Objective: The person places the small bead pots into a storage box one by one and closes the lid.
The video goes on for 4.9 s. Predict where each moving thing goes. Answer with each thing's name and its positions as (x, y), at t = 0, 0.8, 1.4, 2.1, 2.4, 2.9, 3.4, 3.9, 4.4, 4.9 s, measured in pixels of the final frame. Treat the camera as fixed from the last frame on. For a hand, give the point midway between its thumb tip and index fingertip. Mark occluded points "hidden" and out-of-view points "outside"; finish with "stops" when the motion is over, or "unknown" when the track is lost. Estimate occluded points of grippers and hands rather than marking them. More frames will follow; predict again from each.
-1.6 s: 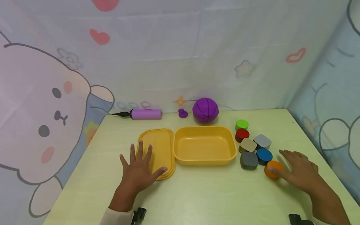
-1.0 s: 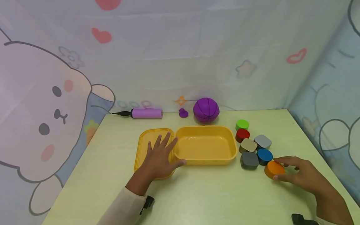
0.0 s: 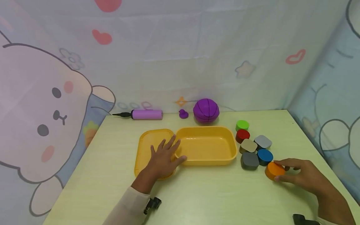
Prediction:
orange round bead pot: (275, 171) (279, 155) (261, 139) (230, 132) (215, 134) (200, 136) (191, 139) (188, 142) (184, 142) (184, 142)
right hand: (267, 166) (274, 154) (257, 139) (227, 132) (212, 133) (197, 134) (189, 136) (186, 139) (186, 139) (191, 137)

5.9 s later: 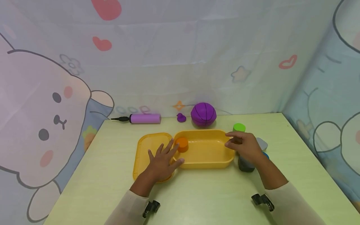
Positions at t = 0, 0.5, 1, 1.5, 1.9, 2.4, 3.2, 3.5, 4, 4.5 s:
blue round bead pot: (266, 156) (266, 156) (266, 156) (261, 159) (262, 159) (262, 159) (259, 150) (247, 144) (220, 141) (203, 147)
right hand: (221, 137) (240, 141) (255, 146) (257, 153) (258, 156) (258, 156) (258, 148) (246, 142) (220, 139) (203, 145)

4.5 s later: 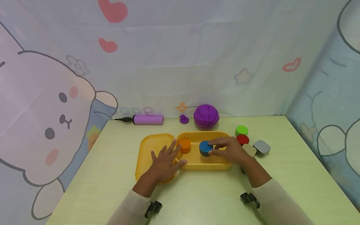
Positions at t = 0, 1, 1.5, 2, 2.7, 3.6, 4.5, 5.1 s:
blue round bead pot: (206, 148) (192, 154) (187, 155) (184, 155) stops
right hand: (206, 146) (192, 151) (188, 153) (188, 153) (209, 142) (233, 134) (235, 138) (238, 137)

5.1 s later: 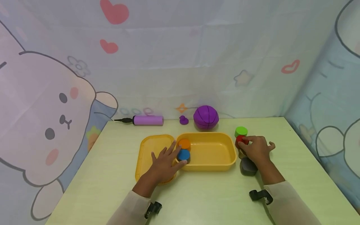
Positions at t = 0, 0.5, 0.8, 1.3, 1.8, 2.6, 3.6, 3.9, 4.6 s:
red round bead pot: (241, 141) (241, 138) (241, 134) (234, 131) (220, 134) (203, 138) (198, 145) stops
right hand: (237, 138) (236, 135) (235, 133) (230, 131) (217, 134) (200, 136) (195, 143) stops

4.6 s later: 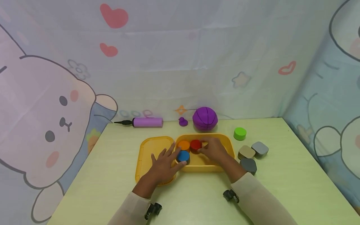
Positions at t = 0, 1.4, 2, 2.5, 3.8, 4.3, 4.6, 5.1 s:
green round bead pot: (240, 134) (240, 134) (239, 132) (240, 133) (237, 130) (224, 133) (214, 138) (201, 147)
right hand: (196, 144) (224, 128) (232, 129) (234, 130) (232, 128) (221, 131) (212, 137) (200, 145)

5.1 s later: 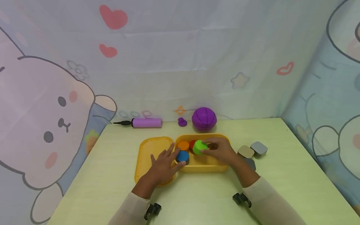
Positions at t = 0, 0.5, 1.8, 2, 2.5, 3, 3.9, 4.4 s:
green round bead pot: (200, 147) (199, 153) (195, 156) stops
right hand: (199, 145) (198, 150) (200, 149) (200, 146) (216, 140) (233, 139) (252, 142) (251, 146)

